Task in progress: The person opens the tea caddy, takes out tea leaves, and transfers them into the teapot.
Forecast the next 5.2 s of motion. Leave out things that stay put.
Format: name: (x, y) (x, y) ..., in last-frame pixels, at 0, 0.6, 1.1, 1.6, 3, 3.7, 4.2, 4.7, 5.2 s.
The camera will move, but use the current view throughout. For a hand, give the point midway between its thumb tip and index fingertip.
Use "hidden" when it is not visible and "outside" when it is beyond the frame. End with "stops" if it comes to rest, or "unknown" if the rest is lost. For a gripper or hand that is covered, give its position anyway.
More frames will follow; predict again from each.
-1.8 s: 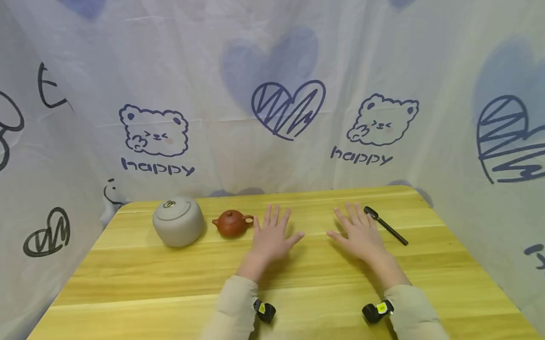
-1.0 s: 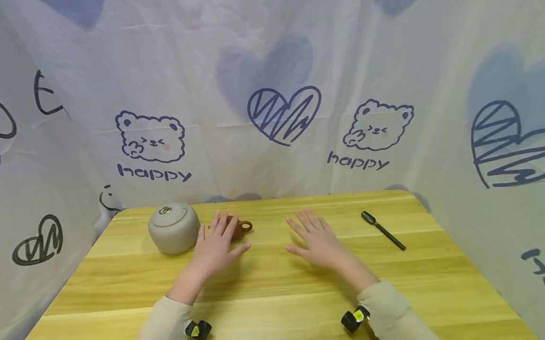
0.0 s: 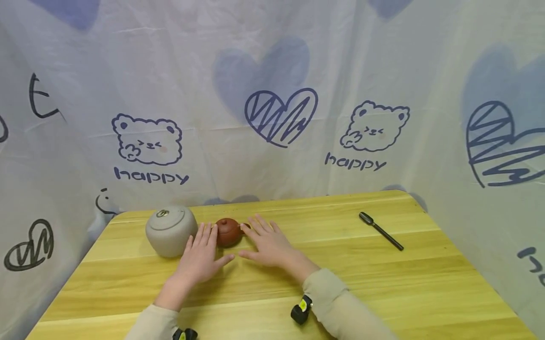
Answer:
red clay teapot: (227, 233) (227, 234) (237, 235) (246, 237) (295, 247) (301, 249) stops
red clay teapot lid: (227, 225) (227, 224) (236, 226) (246, 228) (295, 237) (301, 238) stops

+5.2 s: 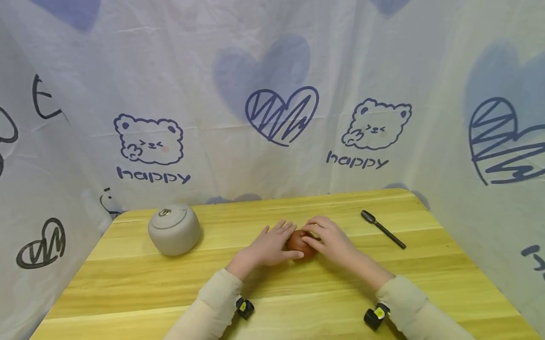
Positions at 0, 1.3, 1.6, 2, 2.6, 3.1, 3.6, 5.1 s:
red clay teapot lid: (301, 236) (308, 232) (319, 230) (333, 231) (342, 235) (342, 240) stops
right hand: (298, 232) (306, 226) (317, 224) (331, 225) (338, 228) (338, 233) (340, 235) (331, 219)

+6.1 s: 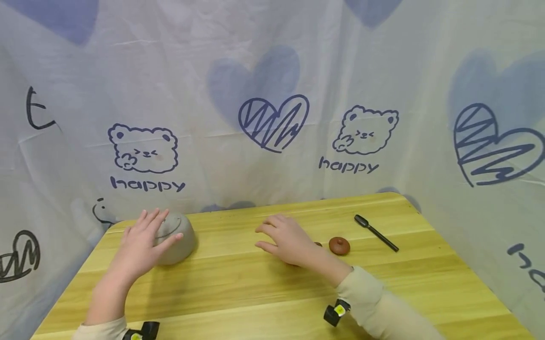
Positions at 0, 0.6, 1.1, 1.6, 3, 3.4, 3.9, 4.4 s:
grey tea caddy lid: (166, 224) (166, 224) (166, 224) (166, 224) (163, 223) (164, 223) (163, 221) (156, 218)
left hand: (179, 219) (165, 220) (164, 220) (165, 221) (165, 222) (165, 221) (164, 220) (159, 217)
right hand: (254, 234) (221, 236) (203, 229) (189, 223) (181, 223) (181, 223) unknown

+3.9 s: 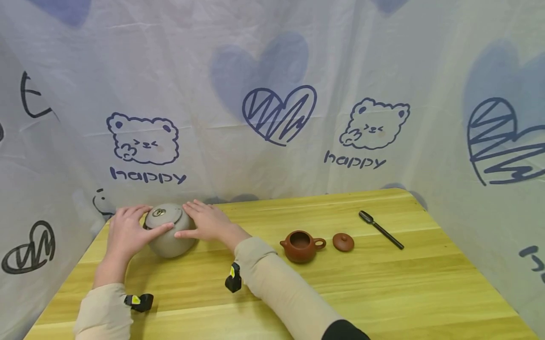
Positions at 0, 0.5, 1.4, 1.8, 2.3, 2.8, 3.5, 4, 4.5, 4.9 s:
grey tea caddy lid: (163, 215) (157, 212) (127, 239) (119, 257) (129, 274) (140, 282) (135, 284) stops
left hand: (165, 214) (160, 211) (132, 237) (126, 255) (135, 271) (145, 277) (140, 278) (139, 278) (142, 274) (143, 275)

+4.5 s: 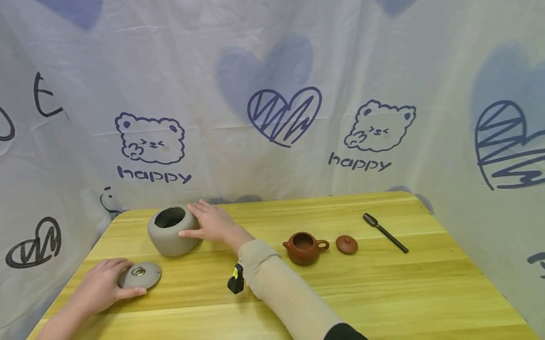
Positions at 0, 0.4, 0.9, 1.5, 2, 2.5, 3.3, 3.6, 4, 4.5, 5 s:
left hand: (146, 272) (147, 273) (146, 272) (140, 260) (143, 235) (153, 214) (163, 210) (169, 211) stops

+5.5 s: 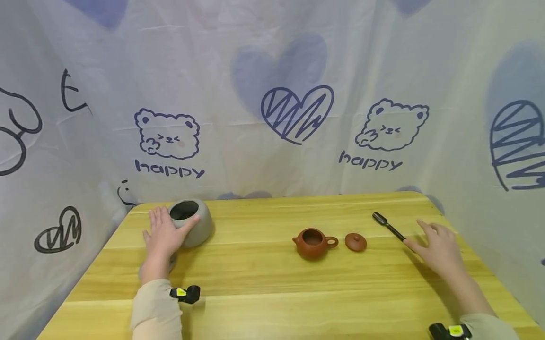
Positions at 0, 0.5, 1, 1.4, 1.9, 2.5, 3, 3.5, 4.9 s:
black tea scoop: (394, 230) (396, 232) (395, 231) (392, 228) (389, 217) (380, 209) (366, 201) (339, 193) (253, 193)
right hand: (401, 226) (399, 239) (398, 241) (400, 237) (399, 224) (394, 215) (379, 204) (354, 196) (270, 190)

